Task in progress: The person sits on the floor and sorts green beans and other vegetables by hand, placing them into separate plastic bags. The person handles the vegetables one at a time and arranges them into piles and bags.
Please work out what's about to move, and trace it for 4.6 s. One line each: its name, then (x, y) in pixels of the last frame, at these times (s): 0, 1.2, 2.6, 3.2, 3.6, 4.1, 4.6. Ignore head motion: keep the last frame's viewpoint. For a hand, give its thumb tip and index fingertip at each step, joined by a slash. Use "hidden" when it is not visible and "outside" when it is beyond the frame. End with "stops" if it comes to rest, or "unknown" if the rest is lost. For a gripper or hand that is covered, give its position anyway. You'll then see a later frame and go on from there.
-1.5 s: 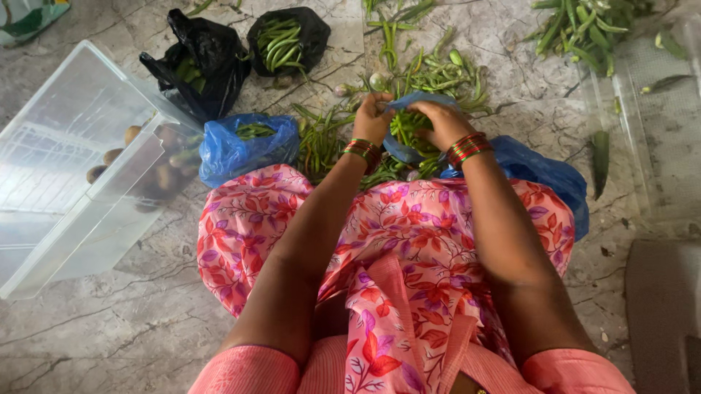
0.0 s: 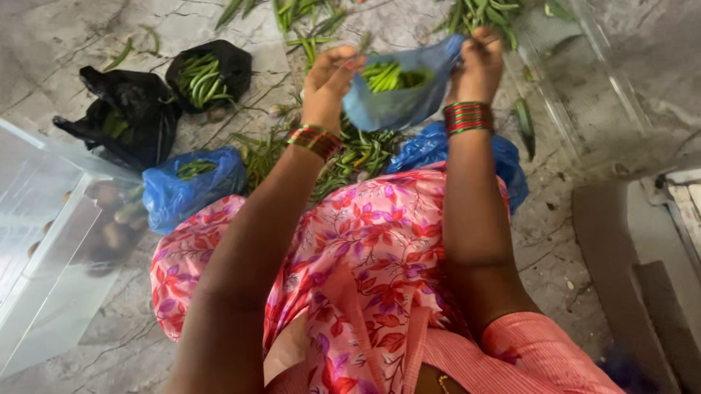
light blue plastic bag of green chilies: (399, 88) (458, 103) stops
left hand: (348, 66)/(347, 56) (267, 153)/(259, 144) (284, 174)/(268, 153) (293, 194)/(281, 180) (306, 197)/(300, 180) (278, 154)/(268, 134) (301, 163)/(291, 147)
right hand: (466, 42)/(479, 34) (347, 153)/(333, 131) (354, 125)/(353, 106) (356, 122)/(353, 109) (349, 133)/(346, 118) (369, 111)/(367, 96) (350, 134)/(343, 126)

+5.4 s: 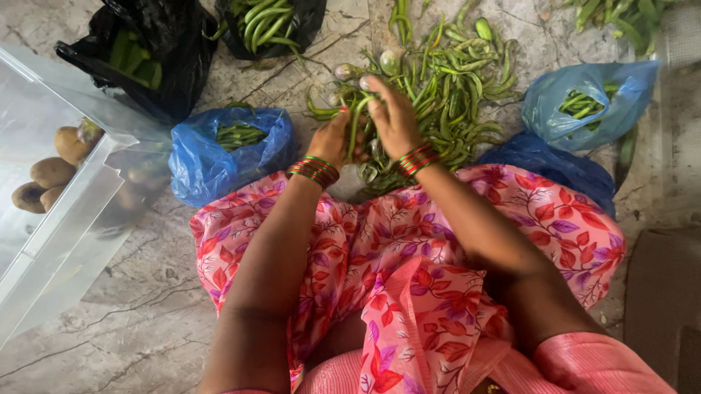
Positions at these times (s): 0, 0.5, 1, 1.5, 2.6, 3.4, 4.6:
bunch of green beans: (355, 123) (335, 94) hidden hidden hidden (310, 74) (325, 83)
left hand: (344, 113)/(361, 124) (340, 97)/(343, 87) (367, 71)/(378, 58) (370, 75)/(362, 59) (372, 95)/(366, 88) (311, 68)/(316, 60) (335, 85)/(335, 73)
right hand: (372, 100)/(370, 79) (441, 100)/(436, 94) (485, 64)/(482, 52) (431, 66)/(425, 50) (490, 73)/(495, 65) (425, 92)/(427, 78) (324, 44)/(320, 45)

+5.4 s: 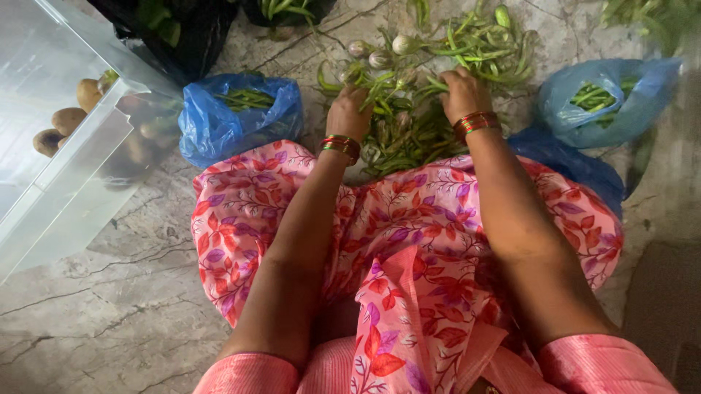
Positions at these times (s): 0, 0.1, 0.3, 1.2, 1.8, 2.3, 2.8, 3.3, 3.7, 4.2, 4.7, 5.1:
bunch of green beans: hidden hidden hidden (389, 64) (323, 68) (334, 88) (309, 80) (324, 81) (336, 82) (311, 76) (323, 77) (339, 71)
handful of flat bean pods: hidden hidden hidden (456, 58) (467, 43) (475, 32) (495, 41) (408, 107) (418, 90) (433, 80) (426, 77) (421, 74)
left hand: (370, 104)/(367, 92) (370, 108)/(376, 97) (361, 106)/(371, 99) (405, 69)/(402, 71) (339, 68)/(338, 70) (352, 98)/(342, 92) (320, 79)/(310, 77) (368, 128)/(355, 116) (344, 94)/(335, 86) (327, 76)/(323, 74) (336, 81)/(334, 80) (354, 79)/(358, 76)
right hand: (443, 95)/(443, 78) (443, 95)/(439, 83) (443, 98)/(443, 86) (449, 77)/(444, 74) (454, 66)/(445, 46) (475, 41)/(474, 25) (479, 45)/(489, 34) (414, 114)/(408, 100) (433, 94)/(420, 80) (434, 89)/(430, 78) (431, 95)/(427, 96) (412, 87)/(413, 81)

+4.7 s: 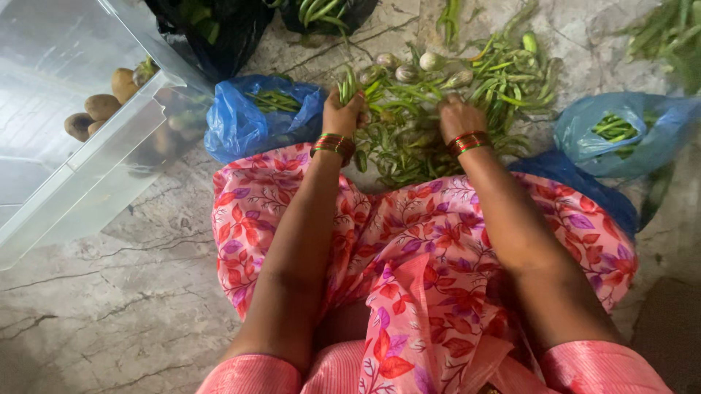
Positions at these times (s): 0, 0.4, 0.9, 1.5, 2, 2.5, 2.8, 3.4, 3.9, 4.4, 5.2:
bunch of green beans: (348, 88) (365, 83) (393, 84) (394, 56) (374, 48) (508, 89) (535, 112) (355, 120) (365, 115) (353, 88) (381, 94)
handful of flat bean pods: (449, 94) (444, 91) (452, 90) (450, 20) (396, 2) hidden hidden hidden hidden hidden hidden
left hand: (360, 93)/(358, 91) (379, 91)/(383, 89) (410, 91)/(412, 89) (406, 52)/(420, 46) (378, 32)/(393, 21) (527, 65)/(532, 62) (547, 84)/(556, 83) (362, 105)/(366, 106) (364, 95)/(367, 95) (347, 70)/(357, 58) (383, 78)/(389, 76)
right hand: (450, 112)/(446, 113) (434, 102)/(436, 97) (440, 105)/(436, 92) (426, 43)/(439, 36) (383, 20)/(419, 29) (544, 79)/(540, 89) (539, 105)/(544, 103) (423, 196)/(410, 189) (443, 157)/(427, 131) (352, 178)/(334, 164) (468, 180)/(452, 168)

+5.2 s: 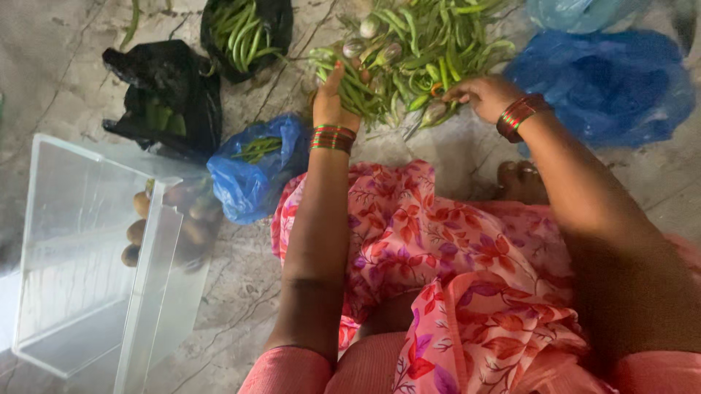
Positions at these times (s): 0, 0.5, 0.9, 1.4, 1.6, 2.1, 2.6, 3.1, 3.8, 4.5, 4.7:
bunch of green beans: (346, 83) (356, 80) (355, 64) (360, 66) (358, 68) (358, 71) (368, 72) (371, 70) (369, 65) (365, 64) (359, 71)
left hand: (339, 70)/(344, 65) (358, 68)/(357, 62) (354, 55)/(354, 49) (362, 59)/(360, 51) (359, 56)/(357, 50) (358, 60)/(352, 54) (373, 61)/(373, 55) (374, 60)/(375, 53) (372, 58)/(370, 51) (370, 56)/(370, 50) (366, 64)/(364, 57)
right hand: (471, 101)/(450, 101) (467, 41)/(458, 42) (394, 51)/(397, 41) (383, 35)/(388, 32) (383, 30)/(373, 25) (457, 60)/(445, 54) (446, 52)/(446, 46) (435, 39)/(425, 21) (427, 24)/(424, 20) (405, 49)/(401, 43) (374, 41)/(367, 28)

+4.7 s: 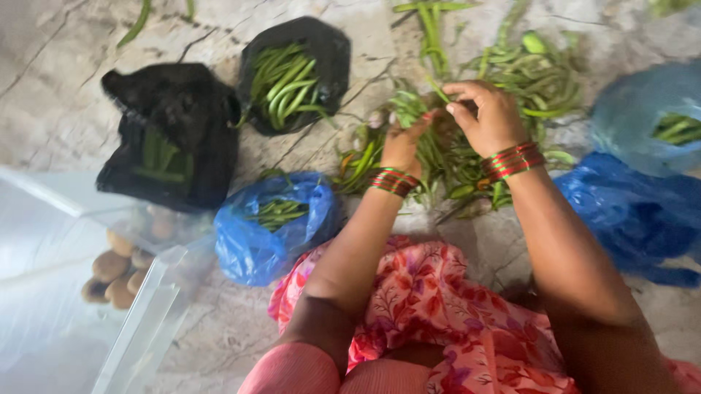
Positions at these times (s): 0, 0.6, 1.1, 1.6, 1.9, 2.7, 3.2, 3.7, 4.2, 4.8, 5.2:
bunch of green beans: (414, 120) (413, 124) (412, 124) (387, 113) (389, 111) (400, 113) (421, 117) (431, 119) (439, 121) (453, 122) (445, 121)
light green chili: hidden hidden hidden hidden hidden hidden hidden (476, 102) (482, 110) (473, 118) (468, 123)
left hand: (425, 117)/(424, 104) (417, 116)/(411, 99) (417, 115)/(413, 98) (393, 104)/(383, 87) (395, 104)/(386, 87) (405, 103)/(397, 85) (437, 110)/(432, 101) (449, 115)/(451, 109) (459, 125)/(459, 119) (466, 145)/(452, 146) (463, 136)/(456, 138)
right hand: (451, 110)/(448, 91) (514, 116)/(532, 80) (536, 117)/(526, 98) (503, 144)/(503, 126) (518, 111)/(533, 100) (524, 129)/(537, 117) (556, 114)/(558, 102) (476, 120)/(471, 111) (496, 106)/(488, 98) (483, 125)/(484, 119) (477, 107)/(487, 107)

